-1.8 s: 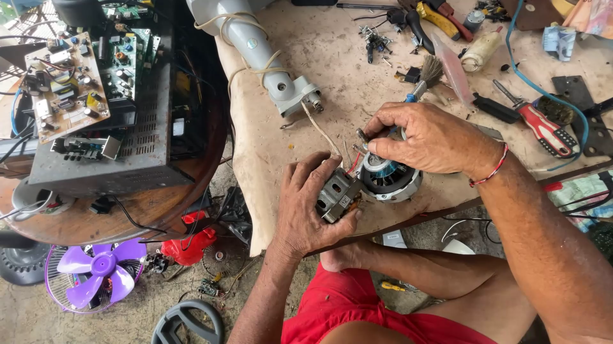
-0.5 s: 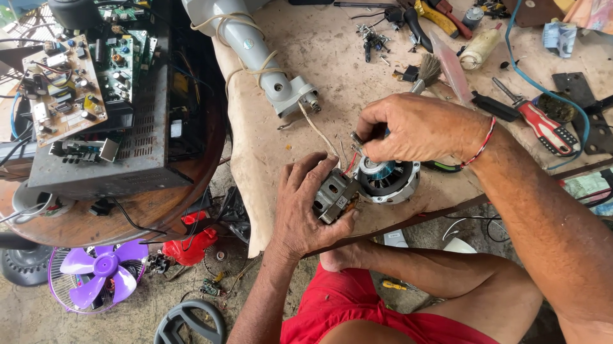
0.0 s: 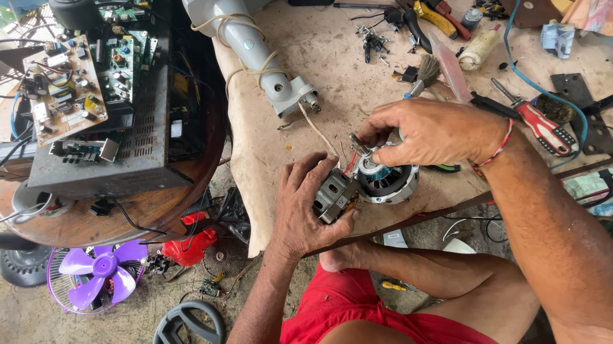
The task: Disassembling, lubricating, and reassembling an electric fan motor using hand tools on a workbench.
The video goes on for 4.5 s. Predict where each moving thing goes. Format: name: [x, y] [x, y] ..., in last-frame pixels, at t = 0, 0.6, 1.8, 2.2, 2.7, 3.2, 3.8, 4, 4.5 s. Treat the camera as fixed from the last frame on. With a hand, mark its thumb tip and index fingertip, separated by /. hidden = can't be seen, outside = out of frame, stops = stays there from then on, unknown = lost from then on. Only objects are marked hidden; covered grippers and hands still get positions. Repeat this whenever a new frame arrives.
oil bottle with red nozzle: [480, 49] [480, 49] [495, 38] [455, 99] [428, 115] [424, 113] [424, 116] [425, 117] [463, 96]
right hand: [372, 148]/[364, 151] [372, 156]/[369, 156] [479, 54]/[484, 42] [462, 127]/[463, 69] [457, 124]/[436, 95] [453, 118]/[437, 92] [455, 122]/[433, 93] [458, 125]/[433, 98] [457, 129]/[469, 86]

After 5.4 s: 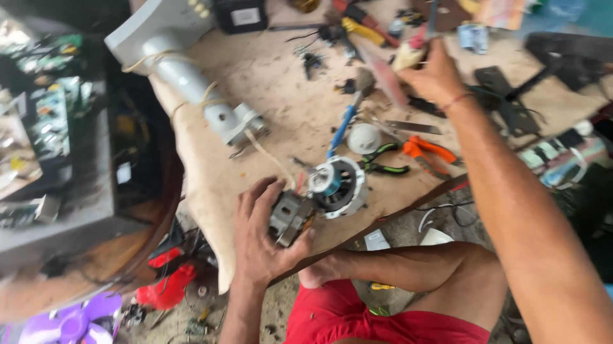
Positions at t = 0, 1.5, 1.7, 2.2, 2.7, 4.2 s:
rotor with shaft and grey end cover: hidden [392, 252] [340, 262] [309, 243] [305, 245] [262, 243]
oil bottle with red nozzle: [410, 54] [401, 68] stops
left hand: [313, 233]/[284, 182] [237, 210]/[225, 163] [241, 209]/[221, 167] [255, 217]/[227, 172] [266, 218]/[236, 173] [225, 205]/[255, 183]
right hand: [396, 71]/[416, 48] [417, 263]/[435, 256] [376, 271]/[380, 263] [348, 253]/[351, 244] [345, 255]/[346, 245] [293, 267]/[278, 206]

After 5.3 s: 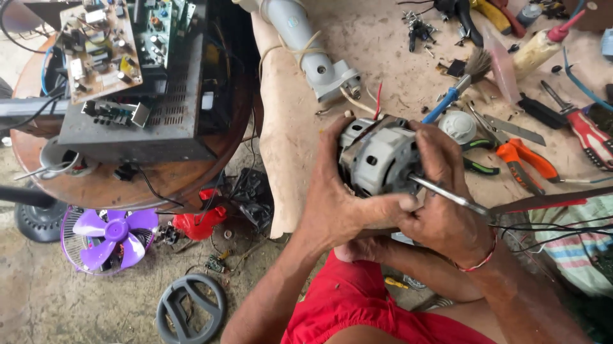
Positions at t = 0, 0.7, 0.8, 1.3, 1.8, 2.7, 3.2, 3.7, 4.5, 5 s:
grey motor stator housing with copper windings: [361, 146] [360, 149] [360, 150] [356, 155] [361, 153] [368, 164] [367, 165] [374, 156] [374, 142] [365, 139]
rotor with shaft and grey end cover: [387, 162] [324, 139] [324, 139] [325, 144] [333, 150] [342, 157] [357, 163] [364, 148] [401, 148] [386, 165]
orange-handled long-nose pliers: [516, 154] [518, 153] [517, 154] [520, 153] [467, 181] [466, 193] [466, 199] [484, 214] [439, 203] [470, 168]
left hand: [409, 203]/[357, 118] [299, 145]/[345, 125] [299, 141]/[345, 126] [299, 142]/[354, 136] [313, 151]/[337, 135] [330, 165]/[340, 147] [350, 170]/[348, 137] [352, 150]/[371, 136] [400, 162]/[360, 130] [388, 178]/[377, 110]
right hand: [385, 198]/[422, 134] [503, 179]/[528, 142] [506, 175]/[531, 141] [512, 169]/[530, 140] [480, 201]/[471, 178] [450, 224]/[497, 185] [444, 219]/[449, 193] [472, 241]/[512, 202] [421, 230]/[455, 193] [467, 202]/[489, 156]

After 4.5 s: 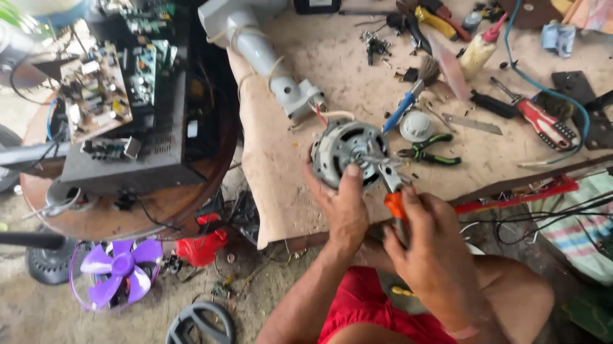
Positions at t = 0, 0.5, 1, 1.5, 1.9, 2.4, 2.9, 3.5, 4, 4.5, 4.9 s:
grey motor stator housing with copper windings: [330, 153] [318, 151] [317, 144] [335, 156] [334, 157] [327, 156] [330, 157] stops
rotor with shaft and grey end cover: [354, 155] [340, 171] [339, 159] [357, 169] [354, 169] [348, 166] [350, 171] stops
orange-handled long-nose pliers: [397, 201] [418, 165] [385, 161] [474, 133] stops
left hand: [351, 167]/[321, 143] [340, 182]/[328, 124] [340, 171]/[323, 116] [364, 186]/[329, 135] [362, 184]/[329, 141] [356, 180]/[325, 147] [361, 187]/[320, 139] [362, 198]/[328, 141] [363, 196]/[328, 140] stops
right hand: [388, 228]/[408, 190] [427, 197]/[426, 153] [396, 177]/[390, 136] [469, 152]/[487, 120] [396, 204]/[397, 229] [382, 200]/[387, 189] [387, 188]/[393, 204] [379, 201]/[390, 207] [377, 204]/[393, 211] [385, 204]/[396, 206] [387, 206]/[396, 202]

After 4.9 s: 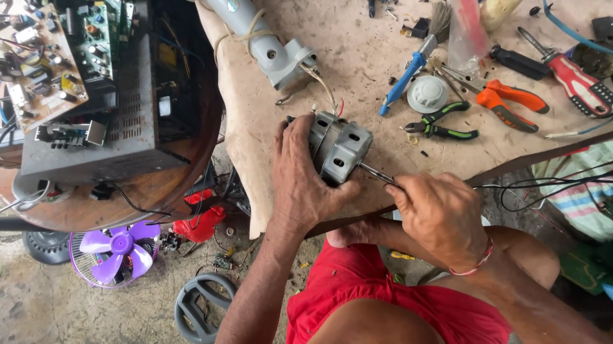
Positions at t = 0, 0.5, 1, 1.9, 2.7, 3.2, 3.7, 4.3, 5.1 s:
left hand: [361, 175]/[314, 114] [359, 173]/[312, 114] [360, 174]/[312, 114] [356, 176]/[318, 113] [359, 177]/[316, 115] [364, 184]/[298, 115] [359, 192]/[303, 122] [358, 190]/[307, 121] [355, 194]/[306, 126]
right hand: [389, 189]/[399, 184] [395, 182]/[405, 197] [405, 169]/[397, 212] [395, 191]/[398, 186] [395, 195]/[399, 183] [398, 187]/[401, 185] [392, 192]/[402, 185] [403, 184]/[403, 198] [380, 187]/[388, 192]

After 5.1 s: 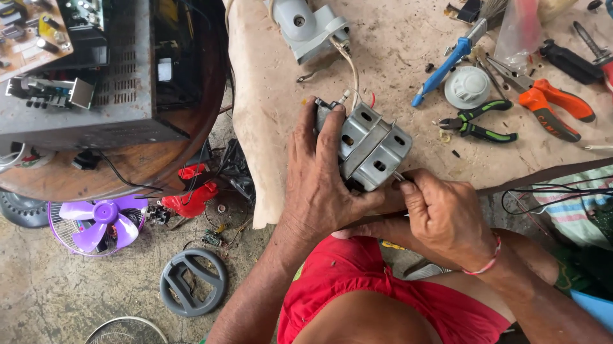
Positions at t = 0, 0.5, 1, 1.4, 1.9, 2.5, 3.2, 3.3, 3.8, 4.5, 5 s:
left hand: [382, 192]/[338, 111] [395, 190]/[336, 110] [386, 190]/[339, 109] [383, 193]/[336, 110] [382, 184]/[333, 112] [391, 186]/[333, 111] [383, 184]/[341, 113] [382, 184]/[338, 112] [388, 179]/[339, 111] [389, 185]/[341, 113] [392, 176]/[336, 110]
right hand: [407, 186]/[414, 192] [404, 181]/[393, 199] [402, 182]/[407, 194] [414, 180]/[422, 200] [441, 176]/[427, 189] [403, 192]/[420, 167] [363, 221]/[415, 195] [401, 182]/[412, 190] [398, 168]/[396, 197] [399, 176]/[392, 197] [404, 169]/[418, 172]

